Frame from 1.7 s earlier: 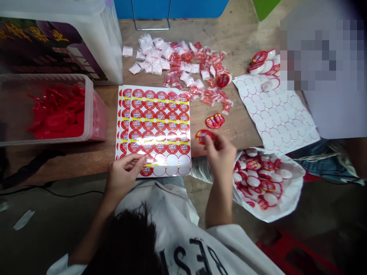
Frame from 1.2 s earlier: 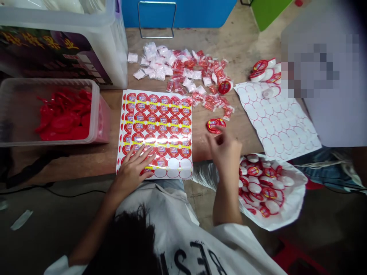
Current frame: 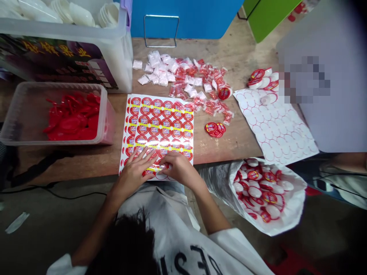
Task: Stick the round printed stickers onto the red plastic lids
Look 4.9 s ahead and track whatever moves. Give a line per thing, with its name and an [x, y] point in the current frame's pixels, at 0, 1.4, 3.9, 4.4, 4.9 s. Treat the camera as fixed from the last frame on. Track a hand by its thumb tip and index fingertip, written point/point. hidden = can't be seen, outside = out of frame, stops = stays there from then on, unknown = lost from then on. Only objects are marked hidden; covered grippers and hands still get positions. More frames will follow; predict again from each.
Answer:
red plastic lid: hidden hidden hidden [111, 166] [165, 163]

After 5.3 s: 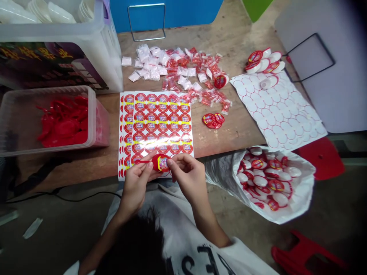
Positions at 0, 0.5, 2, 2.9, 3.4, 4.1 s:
round printed sticker: [163, 163] [162, 161] [158, 162] [155, 159] [161, 164] [158, 167]
left hand: [157, 161]/[159, 153] [159, 162]/[160, 152] [157, 162]/[154, 153] [151, 161]/[152, 154] [148, 164]/[151, 162] [154, 164]/[153, 168]
right hand: [165, 161]/[169, 165] [166, 160]/[167, 164] [173, 170]/[165, 160] [168, 172]/[154, 167] [168, 160]/[172, 166] [163, 168]/[166, 173]

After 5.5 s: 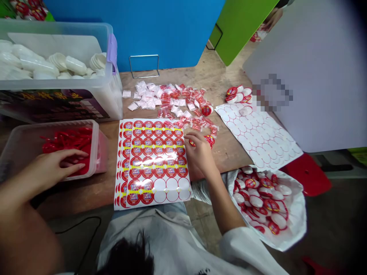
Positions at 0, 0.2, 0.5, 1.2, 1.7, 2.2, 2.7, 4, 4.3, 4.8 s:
red plastic lid: hidden hidden hidden [126, 181] [110, 190] [121, 183] [126, 188] [111, 199] [121, 196] [129, 198]
round printed sticker: hidden hidden hidden hidden hidden hidden hidden [161, 167] [147, 182] [152, 187]
right hand: [185, 142]/[181, 139] [182, 137]/[178, 134] [156, 176]/[150, 170] [151, 193]/[145, 190] [155, 194]/[146, 191] [149, 192]/[146, 191] [148, 187]/[146, 191] [166, 168]/[165, 167] [154, 183]/[150, 182] [154, 187]/[157, 181]

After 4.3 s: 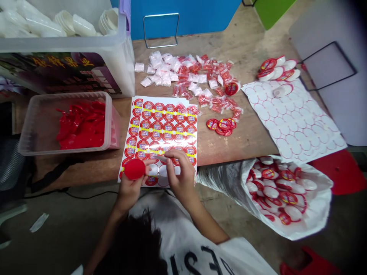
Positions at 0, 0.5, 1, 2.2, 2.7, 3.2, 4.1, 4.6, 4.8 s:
red plastic lid: [134, 170] [143, 171] [164, 179] [167, 171] [167, 169] [169, 172] stops
round printed sticker: [162, 158] [166, 164] [167, 157] [176, 155] [182, 157] [170, 171] stops
left hand: [146, 171]/[152, 166] [159, 175]/[166, 172] [172, 189]/[169, 190] [167, 178]/[165, 183] [164, 176]/[163, 181] [164, 178]/[164, 182] [166, 179]/[167, 182] [166, 176]/[167, 178] [166, 176]/[167, 179]
right hand: [169, 160]/[165, 158] [169, 163]/[172, 159] [164, 171]/[171, 154] [169, 165]/[182, 153] [181, 159]/[184, 150] [172, 174]/[171, 165] [172, 175]/[177, 167] [189, 169]/[181, 163] [190, 177]/[173, 173]

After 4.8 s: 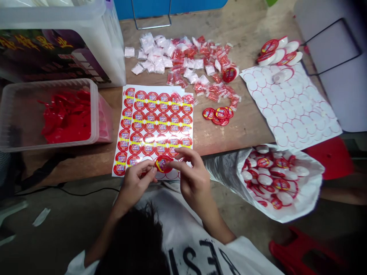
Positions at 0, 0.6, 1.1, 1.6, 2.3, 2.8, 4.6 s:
red plastic lid: [164, 164] [165, 163] [172, 168] [168, 171] [169, 168] [167, 169] [221, 120]
round printed sticker: [164, 164] [165, 163] [172, 168] [168, 171] [169, 168] [167, 169] [221, 120]
left hand: [159, 169]/[160, 171] [159, 168]/[159, 171] [151, 169]/[161, 174] [162, 177]/[160, 177] [163, 174]/[158, 175] [160, 170]/[157, 172] unknown
right hand: [183, 169]/[165, 165] [179, 176]/[163, 171] [171, 168]/[171, 173] [167, 170]/[167, 174] [166, 171]/[169, 176] [172, 169]/[169, 174] [149, 169]/[146, 153]

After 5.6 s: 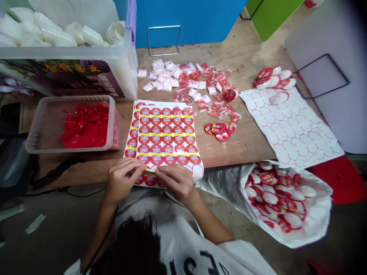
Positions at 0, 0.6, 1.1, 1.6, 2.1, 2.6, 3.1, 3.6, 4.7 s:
round printed sticker: [150, 180] [150, 179] [151, 179] [154, 176] [158, 176] [181, 184] [176, 177] [186, 166] [177, 185]
red plastic lid: hidden hidden hidden hidden hidden hidden hidden [71, 123] [166, 181]
left hand: [143, 166]/[145, 169] [144, 165]/[145, 169] [144, 165]/[145, 170] [143, 164]/[145, 169] [146, 165]/[147, 170] [135, 177]/[138, 176] [77, 124]/[71, 121] [66, 123]/[62, 121] [156, 184]/[160, 187]
right hand: [161, 179]/[151, 176] [161, 182]/[153, 180] [161, 180]/[158, 179] [162, 180]/[155, 175] [159, 180]/[157, 181] [182, 194]/[186, 189] [174, 181]/[174, 175] [183, 175]/[185, 174] [181, 184]/[181, 180]

